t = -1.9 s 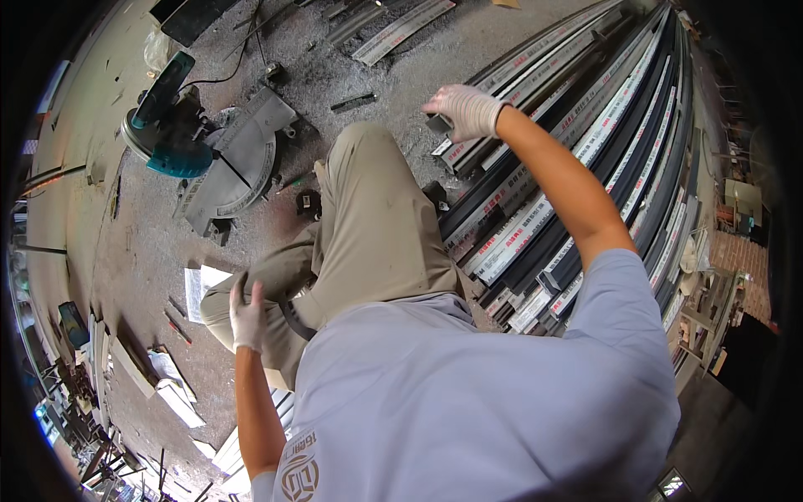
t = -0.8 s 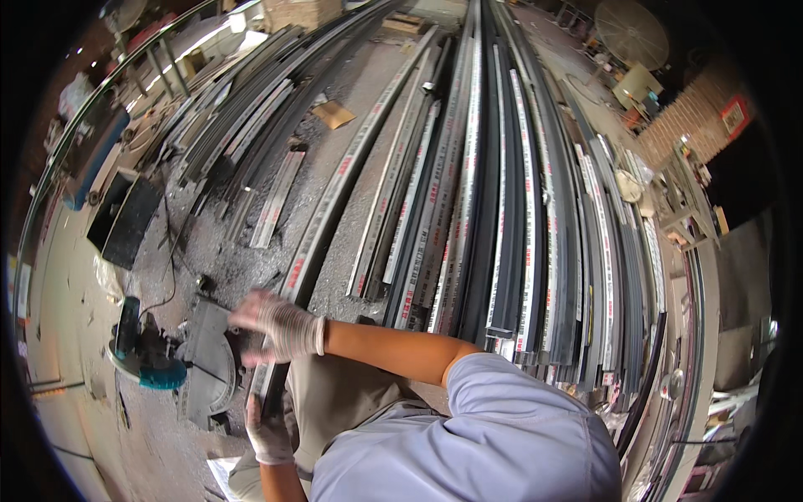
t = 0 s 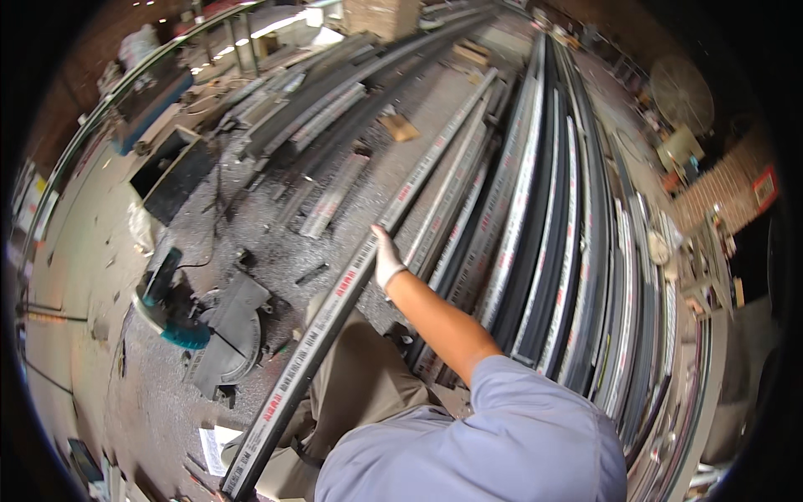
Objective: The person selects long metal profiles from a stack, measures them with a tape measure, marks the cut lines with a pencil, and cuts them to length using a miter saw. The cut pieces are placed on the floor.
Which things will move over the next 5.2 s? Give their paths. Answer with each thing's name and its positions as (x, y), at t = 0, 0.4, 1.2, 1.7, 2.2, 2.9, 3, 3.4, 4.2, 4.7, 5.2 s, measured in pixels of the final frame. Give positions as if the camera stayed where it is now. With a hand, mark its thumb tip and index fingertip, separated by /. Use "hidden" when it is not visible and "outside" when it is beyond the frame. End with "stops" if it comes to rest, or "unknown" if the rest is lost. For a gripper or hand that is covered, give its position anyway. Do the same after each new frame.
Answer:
long gray metal profile with printed white film: (374, 245) (345, 246) (287, 312) (255, 301) (261, 295) (268, 268) (281, 248) (303, 231) (327, 194) (325, 197) (310, 201)
left hand: (222, 495)/(229, 481) outside/(222, 491) (208, 480)/(207, 465) (191, 418)/(202, 412) (205, 405)/(216, 409) (198, 434)/(200, 423) (201, 428)/(208, 424) (198, 398)/(191, 419) (230, 379)/(223, 386) (231, 380)/(226, 389) (224, 383)/(221, 394)
right hand: (373, 222)/(367, 230) (336, 242)/(336, 247) (330, 267)/(334, 268) (361, 319)/(361, 289) (355, 313)/(356, 286) (333, 336)/(335, 311) (331, 338)/(334, 309) (471, 367)/(484, 349) (551, 406)/(561, 405) (525, 412)/(536, 409) (527, 410)/(536, 409)

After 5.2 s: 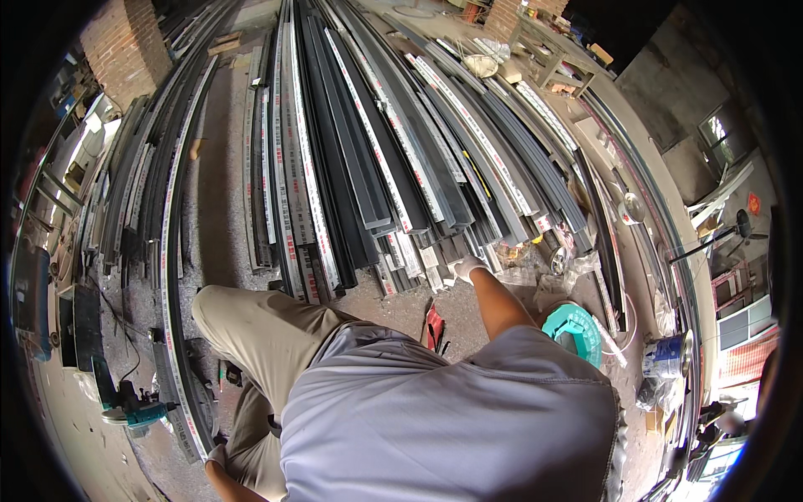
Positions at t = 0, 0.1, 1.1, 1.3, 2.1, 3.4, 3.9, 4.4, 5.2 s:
long gray metal profile with printed white film: (167, 248) (174, 239) (167, 245) (169, 225) (164, 222) (175, 220) (174, 220) (167, 230) (171, 231)
short gray metal profile with printed white film: (479, 131) (479, 131) (479, 131) (479, 131) (487, 135) (491, 88) (447, 73) (437, 105) (421, 121)
left hand: (219, 436)/(227, 447) (220, 431)/(228, 444) (219, 450)/(224, 459) (212, 442)/(215, 452) (198, 439)/(196, 448) (214, 416)/(214, 421) (228, 382)/(227, 380) (236, 388)/(232, 382) (241, 425)/(236, 421)
right hand: (455, 266)/(466, 260) (466, 266)/(475, 260) (512, 242)/(532, 226) (515, 243)/(534, 227) (520, 221)/(531, 216) (561, 124)/(575, 118) (476, 86)/(478, 73) (476, 153)/(484, 150) (416, 150)/(442, 165)

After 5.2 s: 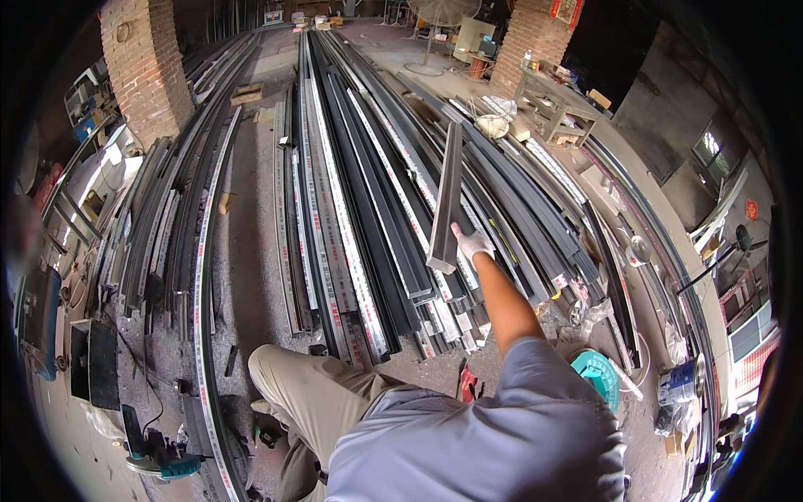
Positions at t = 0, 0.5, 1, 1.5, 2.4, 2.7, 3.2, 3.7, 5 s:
long gray metal profile with printed white film: (201, 289) (197, 303) (199, 316) (197, 374) stops
short gray metal profile with printed white film: (448, 195) (457, 199) (409, 175) (303, 177) (233, 354) (245, 397) (263, 409) (275, 421) (263, 404)
black tape measure with green blade: (267, 435) (267, 435) (267, 435) (267, 435) hidden hidden hidden hidden (300, 472)
left hand: (274, 481)/(267, 478) (273, 484)/(272, 486) (272, 499)/outside (274, 473)/(273, 469) (242, 488)/(247, 484) outside outside outside outside
right hand: (449, 225)/(470, 237) (442, 235)/(467, 227) (407, 212)/(412, 209) (305, 206)/(297, 221) (234, 443)/(241, 442) (286, 433)/(288, 429) (277, 429)/(269, 419) (285, 443)/(270, 437) (318, 458)/(295, 462)

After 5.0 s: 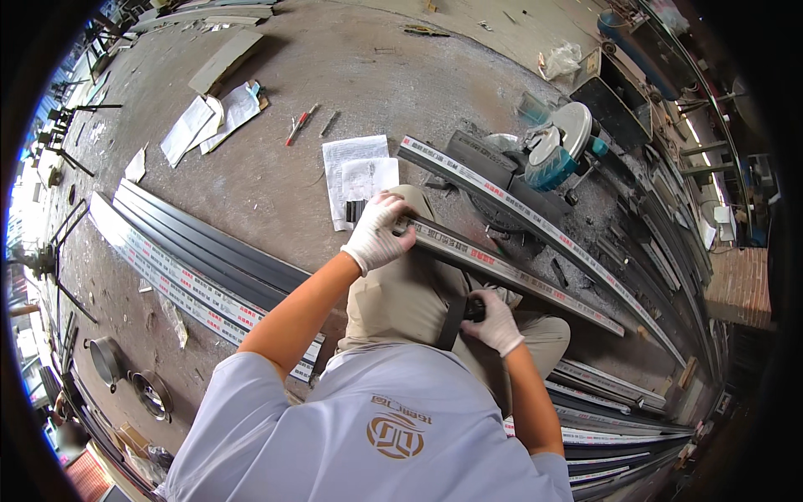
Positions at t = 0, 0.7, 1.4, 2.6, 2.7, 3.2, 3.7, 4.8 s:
short gray metal profile with printed white film: (514, 275) (536, 284) (536, 284) (509, 265) (523, 268) (518, 266) (512, 265) (501, 269)
black tape measure with green blade: (473, 309) (461, 236) (450, 233) (380, 228) (361, 216) (361, 226) (368, 235) (349, 237)
left hand: (407, 227)/(414, 214) (475, 250)/(457, 211) (463, 203)/(460, 205) (418, 223)/(392, 220) (397, 213)/(373, 211) (400, 222)/(369, 220) (409, 228)/(374, 230) (394, 231)/(363, 231)
right hand: (464, 322)/(474, 295) (478, 234)/(472, 225) (420, 242)/(436, 216) (565, 273)/(555, 273) (601, 306)/(595, 303) (557, 279)/(551, 277) (575, 308)/(570, 305) (535, 261)/(536, 268)

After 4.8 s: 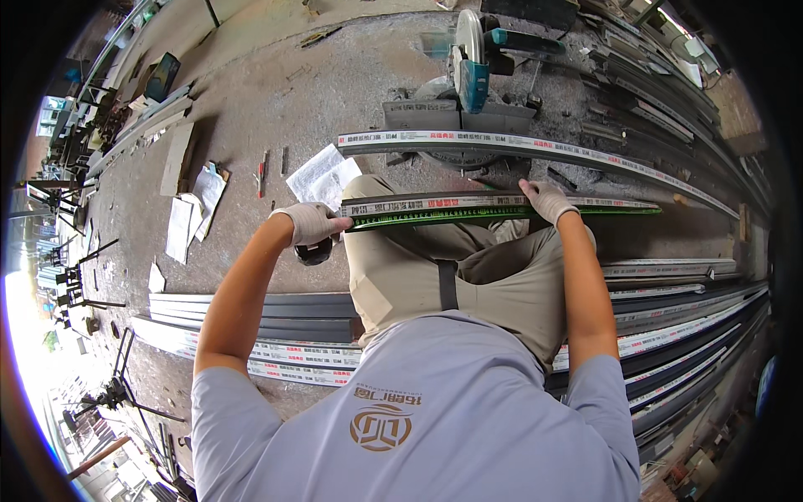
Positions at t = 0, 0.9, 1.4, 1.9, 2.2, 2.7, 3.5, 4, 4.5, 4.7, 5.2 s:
short gray metal profile with printed white film: (504, 205) (501, 204) (505, 205) (508, 205) (507, 206) (519, 207) (564, 204) (551, 198) (629, 216) (668, 271) (660, 341)
black tape measure with green blade: (314, 251) (318, 259) (347, 284) (373, 293) (379, 301) (358, 296) hidden hidden hidden (476, 261) (553, 335)
left hand: (354, 226)/(334, 239) (359, 241)/(341, 238) (373, 278)/(368, 262) (398, 287)/(394, 278) (408, 295)/(395, 273) (383, 292)/(378, 278) (336, 209)/(332, 194) (345, 209)/(341, 195) (410, 218)/(408, 200) (504, 257)/(508, 228) (570, 341)/(579, 325)
right hand: (519, 181)/(529, 187) (523, 182)/(531, 185) (522, 185)/(529, 185) (520, 187)/(525, 185) (520, 188)/(524, 189) (509, 191)/(517, 183) (533, 181)/(568, 200) (504, 178)/(500, 203) (603, 200)/(583, 203) (661, 249)/(650, 246) (656, 323)/(650, 329)

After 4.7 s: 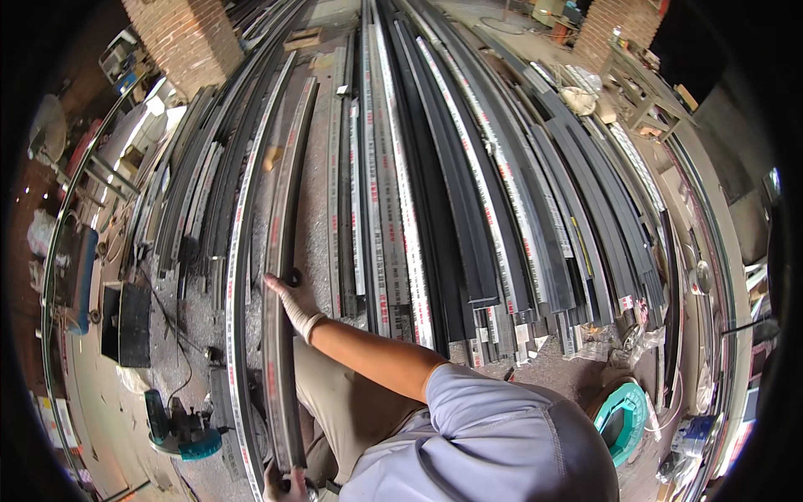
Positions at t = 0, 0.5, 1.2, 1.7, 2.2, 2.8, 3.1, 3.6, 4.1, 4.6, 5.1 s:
short gray metal profile with printed white film: (280, 266) (379, 211) (389, 216) (391, 235) stops
black tape measure with green blade: (305, 492) (371, 405) (323, 440) (299, 431) (290, 430) (287, 431) (287, 427) (304, 433) (314, 440) (318, 433) (328, 442)
left hand: (300, 470)/(281, 462) (377, 381)/(363, 365) (312, 416)/(315, 415) (294, 408)/(299, 415) (288, 408)/(292, 412) (284, 410)/(288, 414) (286, 405)/(290, 410) (300, 413)/(303, 418) (306, 419)/(309, 425) (309, 411)/(313, 418) (311, 424)/(321, 426)
right hand: (263, 280)/(277, 271) (360, 227)/(380, 213) (390, 258)/(394, 240) (533, 242)/(547, 231) (591, 302)/(605, 304) (587, 304)/(599, 299) (590, 301)/(599, 298) (588, 288)/(602, 292) (577, 279)/(583, 279) (550, 273)/(567, 269) (551, 284)/(566, 274)

